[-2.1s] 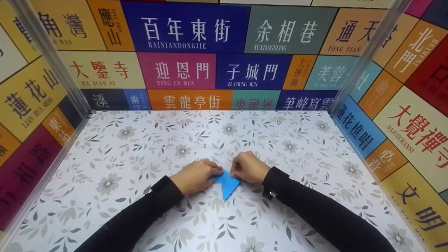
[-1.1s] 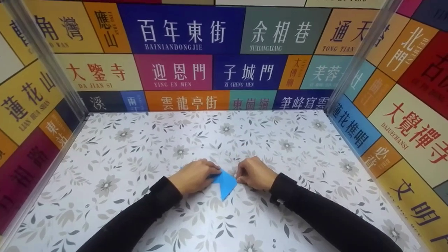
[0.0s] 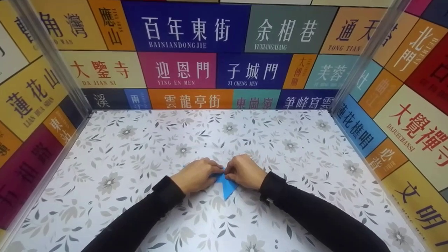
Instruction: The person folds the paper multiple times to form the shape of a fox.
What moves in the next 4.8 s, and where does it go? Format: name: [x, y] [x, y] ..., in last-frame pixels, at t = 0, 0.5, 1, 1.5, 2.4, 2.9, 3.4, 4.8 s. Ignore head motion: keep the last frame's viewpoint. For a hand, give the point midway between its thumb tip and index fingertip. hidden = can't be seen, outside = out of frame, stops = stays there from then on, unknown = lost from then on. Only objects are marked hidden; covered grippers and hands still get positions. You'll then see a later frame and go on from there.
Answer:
blue origami paper: [225, 184] [226, 184] [217, 176] [215, 176] [215, 176] [216, 175] [217, 175] [221, 178]
left hand: [224, 171] [224, 172] [210, 165] [197, 165] [199, 166] [200, 168] [204, 170] [217, 184]

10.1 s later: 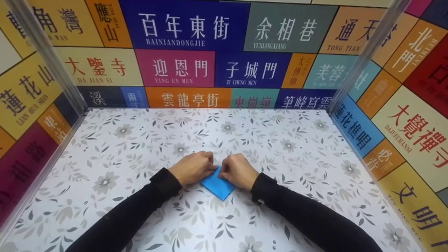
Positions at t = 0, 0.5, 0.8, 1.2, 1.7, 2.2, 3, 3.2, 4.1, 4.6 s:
left hand: [220, 167] [219, 168] [217, 170] [215, 173] [212, 175] [212, 175] [205, 185] [205, 185] [207, 182] [217, 173]

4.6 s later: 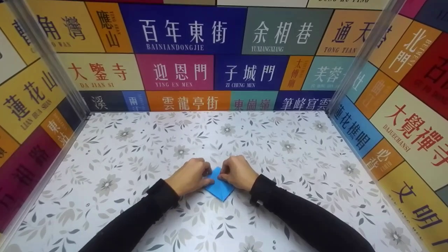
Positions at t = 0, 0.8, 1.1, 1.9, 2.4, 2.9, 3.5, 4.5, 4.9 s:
blue origami paper: [219, 185] [219, 185] [219, 185] [217, 181] [215, 171] [213, 157] [217, 153] [219, 169] [217, 171]
left hand: [217, 174] [223, 172] [223, 171] [220, 163] [218, 156] [214, 149] [217, 152] [224, 177] [223, 180]
right hand: [224, 173] [225, 172] [226, 172] [230, 166] [234, 160] [239, 157] [242, 156] [237, 165] [233, 169]

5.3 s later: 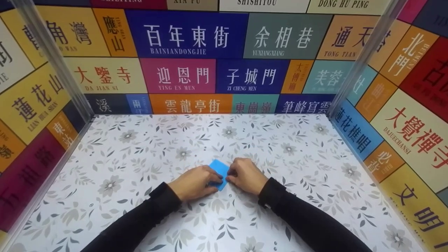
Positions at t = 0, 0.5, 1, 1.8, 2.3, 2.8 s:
left hand: [225, 182] [224, 181] [221, 181] [208, 172] [205, 170] [205, 169]
right hand: [231, 173] [233, 175] [233, 176] [232, 177] [239, 169] [242, 167]

